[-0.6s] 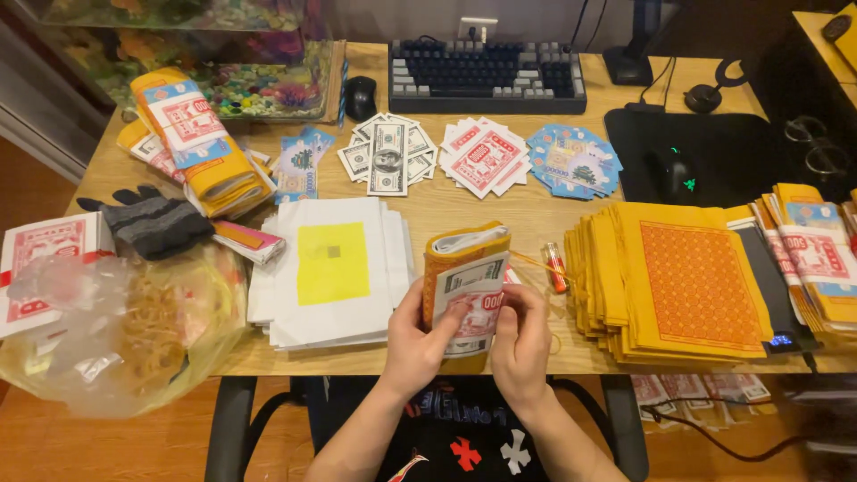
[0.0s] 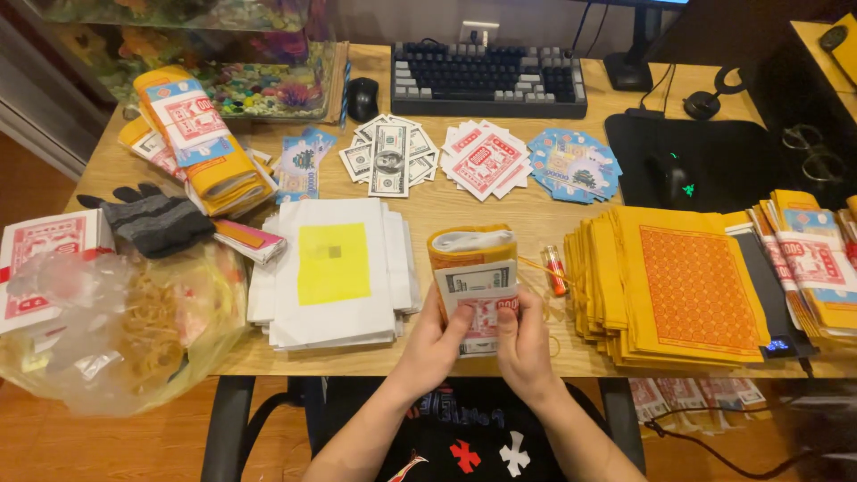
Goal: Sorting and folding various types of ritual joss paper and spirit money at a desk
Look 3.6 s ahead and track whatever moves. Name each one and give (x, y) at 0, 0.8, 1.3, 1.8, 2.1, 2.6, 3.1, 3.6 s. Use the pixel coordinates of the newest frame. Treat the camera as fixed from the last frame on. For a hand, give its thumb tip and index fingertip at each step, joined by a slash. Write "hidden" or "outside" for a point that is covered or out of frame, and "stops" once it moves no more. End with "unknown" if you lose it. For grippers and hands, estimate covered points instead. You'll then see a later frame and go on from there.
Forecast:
folded yellow joss paper bundle with banknotes: (475, 291) (434, 292) (429, 292) (415, 290) (410, 291) (432, 301) (457, 319) (462, 331)
small red tube charm with orange cord loop: (552, 270) (552, 277) (544, 260) (516, 231) (551, 262) stops
left hand: (467, 305)/(468, 278) (419, 286)/(420, 259) (414, 286)/(418, 262) (399, 281)/(406, 259) (395, 281)/(400, 259) (417, 290)/(427, 273) (448, 305)/(458, 296) (452, 309)/(465, 304)
right hand: (505, 314)/(510, 289) (547, 323)/(547, 320) (538, 286)/(534, 277) (514, 269)/(518, 253) (501, 305)/(506, 293) (515, 307)/(514, 301) (502, 316)/(506, 308) (489, 330)/(490, 332)

